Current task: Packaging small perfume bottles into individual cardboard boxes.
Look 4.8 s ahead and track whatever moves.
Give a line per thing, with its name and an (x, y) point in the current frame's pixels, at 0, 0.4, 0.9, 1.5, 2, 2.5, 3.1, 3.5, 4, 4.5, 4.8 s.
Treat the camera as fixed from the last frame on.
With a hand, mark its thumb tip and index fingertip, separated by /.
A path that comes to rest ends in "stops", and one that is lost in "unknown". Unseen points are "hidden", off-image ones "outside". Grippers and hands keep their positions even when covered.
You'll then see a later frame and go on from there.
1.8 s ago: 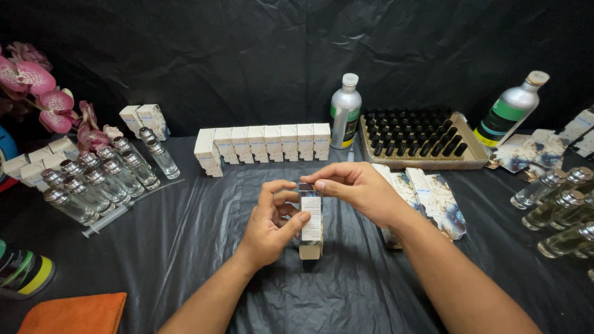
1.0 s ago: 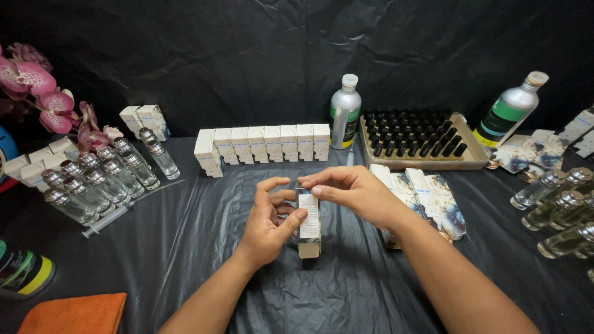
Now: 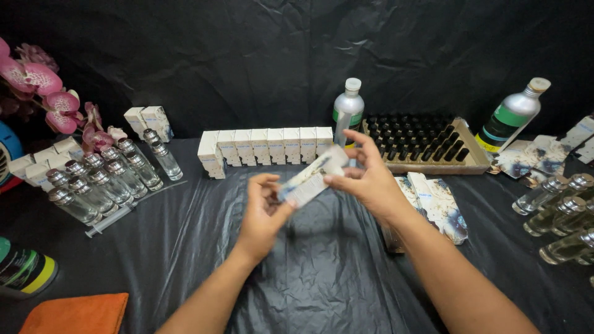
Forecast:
small white printed cardboard box: (312, 178) (311, 201) (314, 215) (321, 223) stops
left hand: (295, 202)/(277, 179) (313, 221)/(292, 172) (317, 229)/(311, 189) (321, 236)/(320, 198) stops
right hand: (323, 182)/(346, 133) (312, 190)/(313, 171) (315, 189)/(319, 162) (318, 181)/(311, 178) (315, 183)/(314, 180) (321, 180)/(312, 177) (316, 182)/(313, 180) (318, 181)/(312, 178) (314, 185)/(314, 181) (320, 178)/(312, 177) (314, 184)/(313, 179)

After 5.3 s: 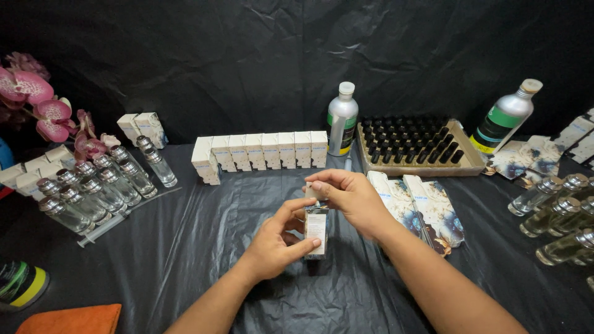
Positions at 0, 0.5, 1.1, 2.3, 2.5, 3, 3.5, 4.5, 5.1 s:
small white printed cardboard box: (316, 230) (307, 220) (305, 218) (305, 209) (306, 208) (308, 204) (294, 200) (292, 206) (290, 208)
small glass perfume bottle with black cap: hidden hidden hidden hidden (441, 124) (455, 113) (307, 145) (292, 195) hidden
left hand: (316, 243)/(315, 204) (310, 235)/(304, 192) (307, 236)/(290, 189) (305, 219)/(295, 186) (306, 221)/(297, 187) (306, 216)/(299, 183) (294, 213)/(287, 183) (296, 221)/(284, 185) (294, 221)/(284, 181)
right hand: (313, 184)/(306, 182) (308, 204)/(303, 169) (313, 193)/(303, 168) (451, 113)/(443, 101) (451, 117)/(441, 106) (467, 100)/(462, 92) (315, 131)/(310, 116) (289, 185)/(285, 174) (291, 201)/(295, 177)

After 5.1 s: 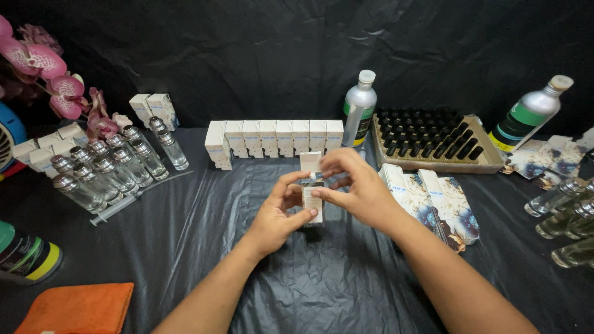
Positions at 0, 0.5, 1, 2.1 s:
right hand: (316, 191)/(321, 168) (324, 172)/(315, 167) (319, 189)/(314, 184) (323, 201)/(309, 177)

